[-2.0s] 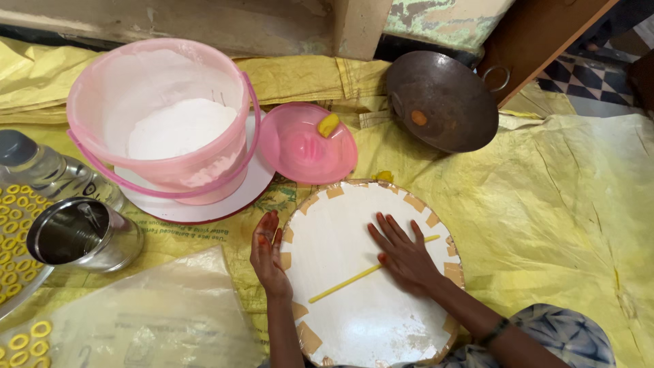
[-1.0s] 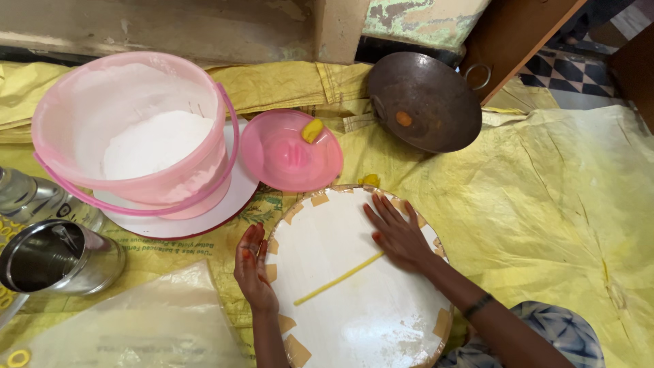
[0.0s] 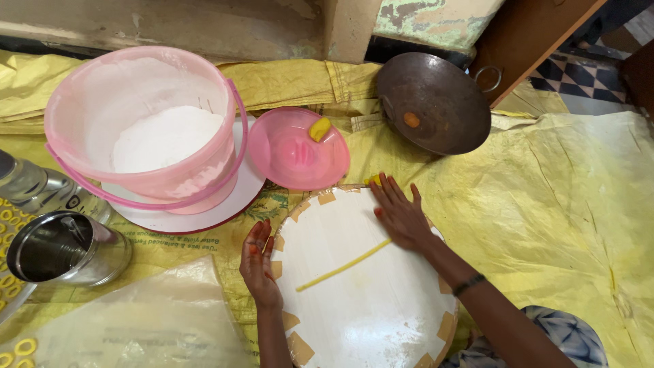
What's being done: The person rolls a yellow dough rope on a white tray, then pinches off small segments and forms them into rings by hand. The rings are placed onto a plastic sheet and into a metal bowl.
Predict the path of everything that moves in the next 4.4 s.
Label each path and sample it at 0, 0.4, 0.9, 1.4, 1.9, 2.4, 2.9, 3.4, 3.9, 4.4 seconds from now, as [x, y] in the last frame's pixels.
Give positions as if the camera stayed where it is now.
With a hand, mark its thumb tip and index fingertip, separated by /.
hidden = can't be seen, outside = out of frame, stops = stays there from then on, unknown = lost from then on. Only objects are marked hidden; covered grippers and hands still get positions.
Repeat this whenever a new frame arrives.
yellow dough rope: [364, 257] [362, 254] [361, 257] [362, 263] [356, 246] [363, 267] [351, 244] [368, 269] [348, 243] [365, 277]
right hand: [374, 209]/[373, 181] [359, 217]/[358, 189] [358, 220]/[358, 191] [340, 249]/[336, 217] [329, 213]/[332, 182] [325, 272]/[321, 238] [300, 220]/[302, 188] [313, 296]/[307, 259] [278, 227]/[277, 192] [301, 305]/[294, 268]

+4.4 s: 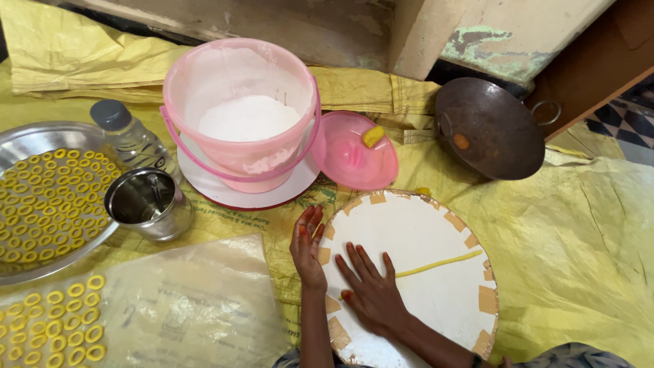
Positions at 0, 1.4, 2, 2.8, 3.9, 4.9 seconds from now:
yellow dough rope: [407, 273] [393, 243] [383, 245] [374, 235] [375, 253] [378, 260]
left hand: [302, 228]/[310, 208] [290, 233]/[290, 214] [351, 231]/[323, 204] [340, 218]/[313, 190] [363, 232]/[335, 205] [400, 241]/[373, 211]
right hand: [342, 291]/[338, 255] [414, 245]/[423, 213] [448, 249]/[447, 237] [454, 236]/[446, 239] [448, 232]/[439, 235] [450, 234]/[438, 237]

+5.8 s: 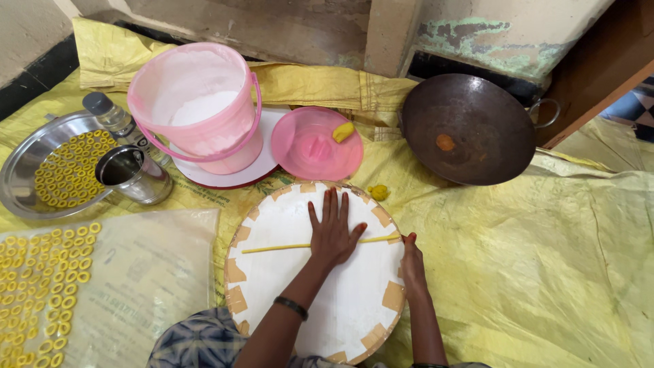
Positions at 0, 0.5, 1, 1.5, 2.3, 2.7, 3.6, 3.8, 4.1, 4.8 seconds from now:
yellow dough rope: [322, 244] [319, 245] [320, 245] [318, 248] [321, 258] [318, 229] [317, 230] [320, 244] [319, 261] [318, 246]
left hand: [364, 223]/[343, 193] [384, 226]/[358, 195] [385, 229]/[363, 196] [407, 220]/[381, 190] [410, 245]/[396, 213] [409, 193]/[388, 163] [409, 195]/[388, 165] [415, 226]/[397, 192] [393, 249]/[370, 214] [378, 223]/[358, 191]
right hand: [413, 234]/[398, 238] [412, 232]/[398, 234] [413, 232]/[395, 234] [418, 233]/[397, 234] [425, 232]/[395, 231] [426, 230]/[397, 229] stops

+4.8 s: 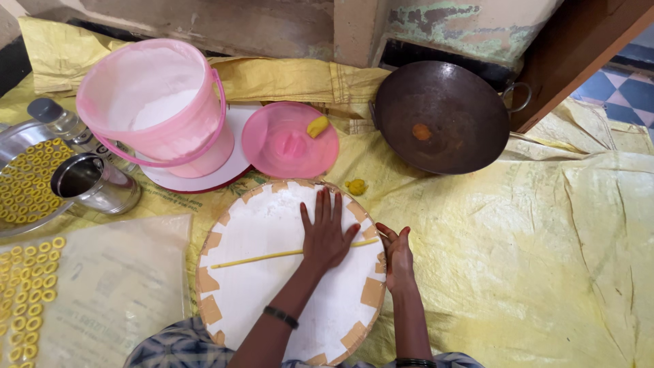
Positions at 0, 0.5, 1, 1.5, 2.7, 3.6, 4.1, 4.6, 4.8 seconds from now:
yellow dough rope: [296, 251] [296, 246] [297, 269] [296, 245] [298, 258] [303, 259] [301, 238] [307, 267] [307, 249]
left hand: [357, 224]/[335, 192] [392, 202]/[365, 170] [394, 248]/[382, 214] [391, 201]/[369, 169] [356, 246]/[334, 212] [327, 262]/[306, 228] [316, 209]/[292, 180] [302, 278]/[278, 242] [300, 241]/[277, 211]
right hand: [408, 227]/[375, 225] [406, 223]/[378, 222] [410, 228]/[376, 225] [411, 230]/[378, 226] [414, 229]/[379, 224] [417, 227]/[382, 224] stops

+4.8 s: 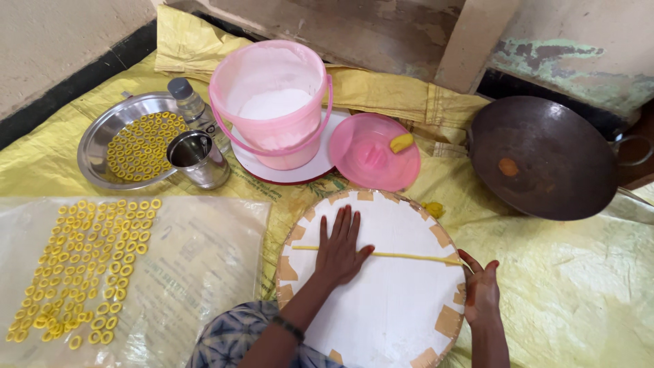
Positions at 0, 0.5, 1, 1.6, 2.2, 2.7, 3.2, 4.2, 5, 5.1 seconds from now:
yellow dough rope: [378, 255] [375, 262] [379, 240] [377, 273] [377, 254] [378, 268] [375, 260] [370, 266] [371, 262] [373, 269]
left hand: [373, 246]/[355, 212] [341, 265]/[326, 228] [344, 217]/[330, 185] [336, 273]/[329, 235] [339, 253]/[331, 218] [353, 242]/[336, 210] [352, 246]/[338, 211] [377, 270]/[362, 233] [422, 266]/[410, 226] [422, 284]/[409, 242]

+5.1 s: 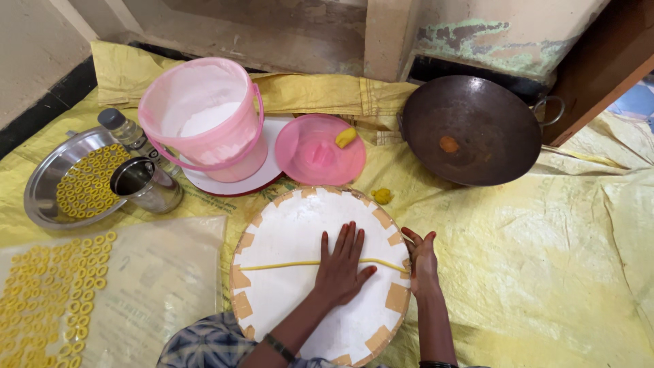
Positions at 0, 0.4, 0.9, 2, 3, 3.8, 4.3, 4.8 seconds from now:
yellow dough rope: [327, 262] [324, 255] [325, 267] [321, 264] [346, 274] [349, 278] [353, 284] [355, 282]
small yellow dough ring: hidden hidden hidden hidden hidden hidden [308, 289] [293, 273]
left hand: [375, 268]/[358, 230] [406, 258]/[392, 220] [396, 289]/[386, 249] [250, 278]/[251, 278] [288, 287]/[294, 288] [306, 288]/[310, 277] [292, 300]/[304, 299] [298, 302]/[294, 304]
right hand: [434, 232]/[401, 229] [434, 236]/[401, 232] [431, 234]/[400, 230] [331, 263]/[332, 250] [304, 285]/[301, 282] [309, 295]/[299, 292] [310, 299]/[301, 299] [312, 300]/[308, 301]

